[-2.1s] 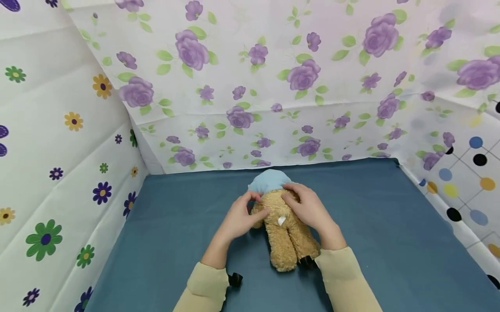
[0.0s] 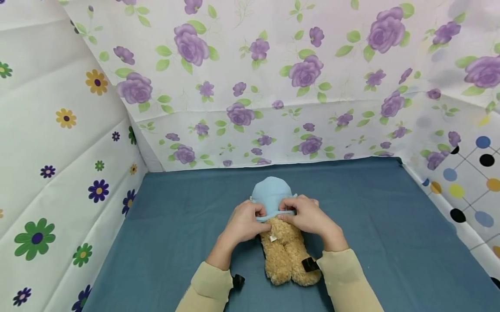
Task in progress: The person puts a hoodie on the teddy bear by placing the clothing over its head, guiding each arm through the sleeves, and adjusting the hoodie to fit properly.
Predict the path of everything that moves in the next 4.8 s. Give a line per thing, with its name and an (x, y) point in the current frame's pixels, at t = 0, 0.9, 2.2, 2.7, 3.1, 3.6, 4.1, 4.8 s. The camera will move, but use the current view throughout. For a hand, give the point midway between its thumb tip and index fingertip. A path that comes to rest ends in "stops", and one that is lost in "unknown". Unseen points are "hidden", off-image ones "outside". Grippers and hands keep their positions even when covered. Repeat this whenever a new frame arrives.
tan teddy bear: (283, 237) (285, 238) (273, 230) (272, 227) (273, 230) (274, 231) (276, 232) (274, 236)
left hand: (262, 221) (266, 220) (261, 215) (254, 212) (253, 220) (251, 220) (253, 216) (258, 226)
right hand: (277, 214) (282, 219) (278, 219) (282, 214) (283, 221) (284, 220) (285, 220) (281, 227)

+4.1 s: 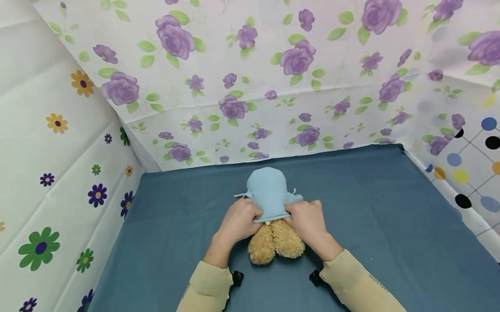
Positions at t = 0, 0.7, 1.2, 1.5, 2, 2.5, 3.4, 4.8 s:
tan teddy bear: (275, 229) (273, 233) (274, 233) (270, 230) (271, 232) (270, 230) (269, 231) (262, 253)
light blue toy hoodie: (268, 194) (265, 194) (266, 194) (270, 192) (266, 196) (267, 194) (266, 196) (262, 219)
left hand: (251, 214) (256, 224) (256, 221) (255, 215) (252, 225) (250, 219) (247, 236) (251, 196)
right hand: (284, 216) (280, 224) (280, 222) (278, 220) (283, 226) (287, 222) (288, 227) (266, 206)

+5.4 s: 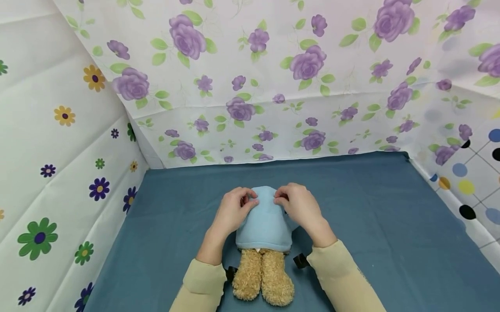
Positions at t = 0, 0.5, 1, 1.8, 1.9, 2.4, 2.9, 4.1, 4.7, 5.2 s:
left hand: (255, 199) (260, 197) (258, 207) (252, 209) (251, 212) (257, 199) stops

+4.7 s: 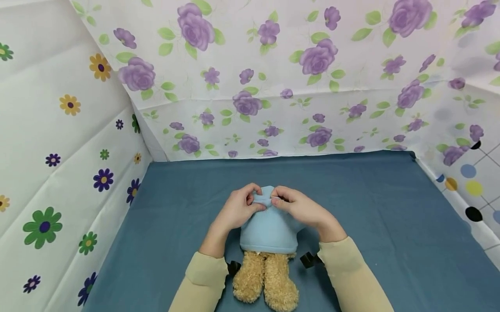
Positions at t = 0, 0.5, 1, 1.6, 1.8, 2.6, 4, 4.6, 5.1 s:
tan teddy bear: (266, 258) (269, 256) (272, 251) (271, 252) (272, 252) (273, 252) (273, 251) (275, 251) (273, 257)
left hand: (261, 199) (261, 197) (261, 203) (262, 197) (263, 188) (260, 196) (264, 197) (265, 197) (264, 206)
right hand: (270, 199) (272, 201) (269, 198) (274, 194) (273, 190) (271, 193) (277, 199) stops

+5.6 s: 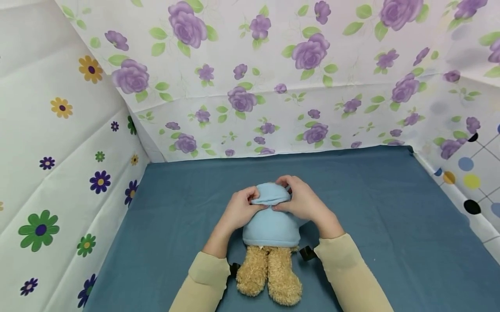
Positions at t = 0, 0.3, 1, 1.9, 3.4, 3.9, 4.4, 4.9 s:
left hand: (258, 201) (264, 193) (256, 202) (264, 190) (263, 193) (261, 196) stops

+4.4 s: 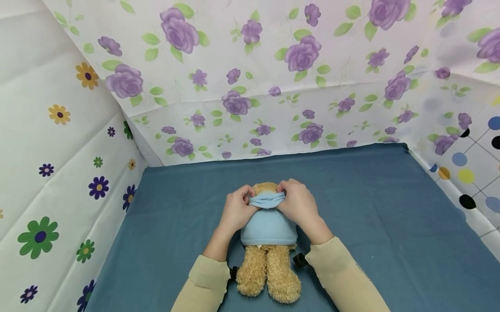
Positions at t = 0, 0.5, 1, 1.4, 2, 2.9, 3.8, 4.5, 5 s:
tan teddy bear: (268, 250) (267, 250) (269, 255) (271, 258) (270, 251) (274, 243) (269, 232) (294, 232) (284, 235)
light blue toy hoodie: (268, 222) (267, 221) (269, 227) (271, 229) (270, 222) (275, 216) (274, 212) (293, 211) (285, 214)
left hand: (255, 199) (256, 197) (257, 203) (256, 204) (253, 204) (257, 217) (252, 200) (257, 200) (258, 199)
right hand: (275, 196) (274, 201) (275, 209) (278, 211) (272, 209) (303, 186) (300, 193) (314, 191) (303, 205)

